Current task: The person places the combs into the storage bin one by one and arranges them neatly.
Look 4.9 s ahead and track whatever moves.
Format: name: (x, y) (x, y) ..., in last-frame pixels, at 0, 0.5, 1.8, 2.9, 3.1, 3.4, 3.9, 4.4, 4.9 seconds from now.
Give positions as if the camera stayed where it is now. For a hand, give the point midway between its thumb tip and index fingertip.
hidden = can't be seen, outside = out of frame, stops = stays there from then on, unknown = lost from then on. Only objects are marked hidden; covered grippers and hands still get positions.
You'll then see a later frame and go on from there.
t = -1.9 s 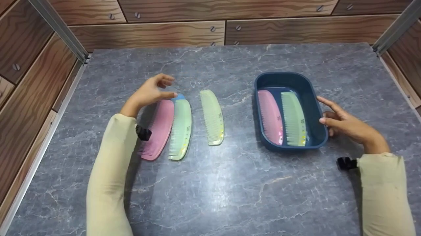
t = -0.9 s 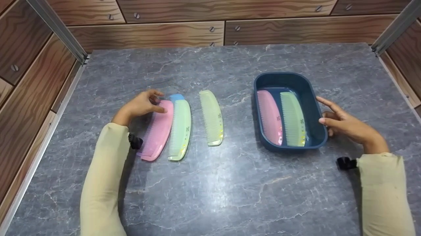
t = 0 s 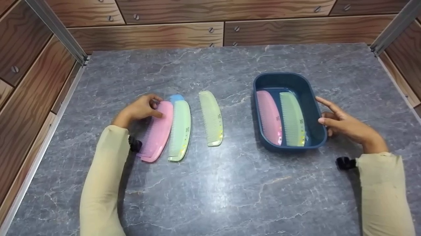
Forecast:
pink comb: (159, 131) (159, 130) (176, 113) (230, 99) (239, 98) (253, 95) (267, 96) (271, 103) (272, 107)
left hand: (171, 113) (169, 111) (180, 90) (228, 75) (236, 74) (248, 72) (260, 73) (267, 81) (268, 85)

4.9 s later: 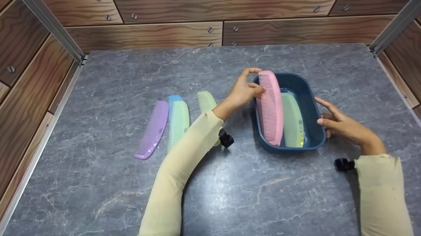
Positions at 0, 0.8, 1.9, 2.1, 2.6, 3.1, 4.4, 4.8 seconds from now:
pink comb: (271, 108) (270, 110) (269, 115) (270, 119) stops
left hand: (267, 86) (267, 90) (263, 93) (263, 92) (263, 89) (257, 85) (223, 84) (207, 84)

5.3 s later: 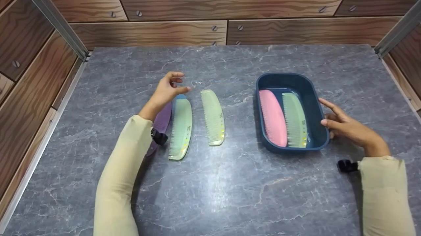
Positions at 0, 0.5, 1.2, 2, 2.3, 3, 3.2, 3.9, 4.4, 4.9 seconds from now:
left hand: (194, 87) (179, 92) (171, 101) (171, 108) (171, 110) (169, 112) (169, 112) (165, 111) (164, 109) (163, 101)

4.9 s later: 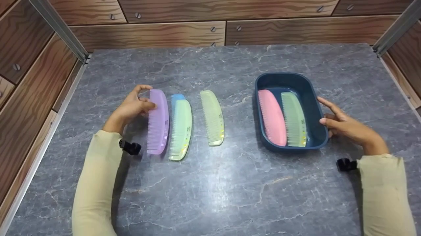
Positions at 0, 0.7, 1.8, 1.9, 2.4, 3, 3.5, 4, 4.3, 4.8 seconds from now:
purple comb: (159, 122) (166, 110) (218, 94) (221, 95) (244, 89) (270, 94) (284, 98) (293, 102) (295, 105) (297, 107)
left hand: (162, 102) (163, 90) (214, 73) (217, 73) (239, 68) (264, 73) (277, 77) (286, 82) (289, 85) (291, 88)

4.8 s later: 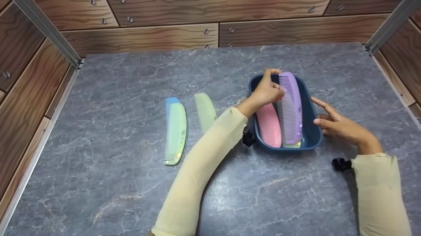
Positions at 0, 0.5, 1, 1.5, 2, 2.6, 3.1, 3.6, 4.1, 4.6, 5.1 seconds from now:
purple comb: (291, 108) (292, 112) (294, 115) (291, 119) stops
left hand: (285, 89) (287, 94) (288, 98) (287, 99) (290, 106) (293, 118) (289, 124) (283, 129) (280, 131) (280, 132) (284, 131)

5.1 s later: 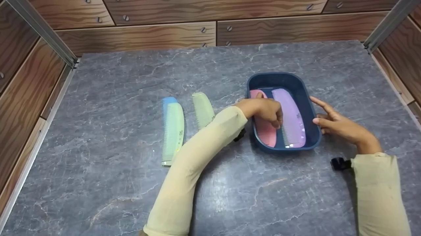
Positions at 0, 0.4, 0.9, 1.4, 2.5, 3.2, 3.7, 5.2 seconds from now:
left hand: (283, 130) (281, 129) (283, 126) (283, 125) (282, 123) (285, 122) stops

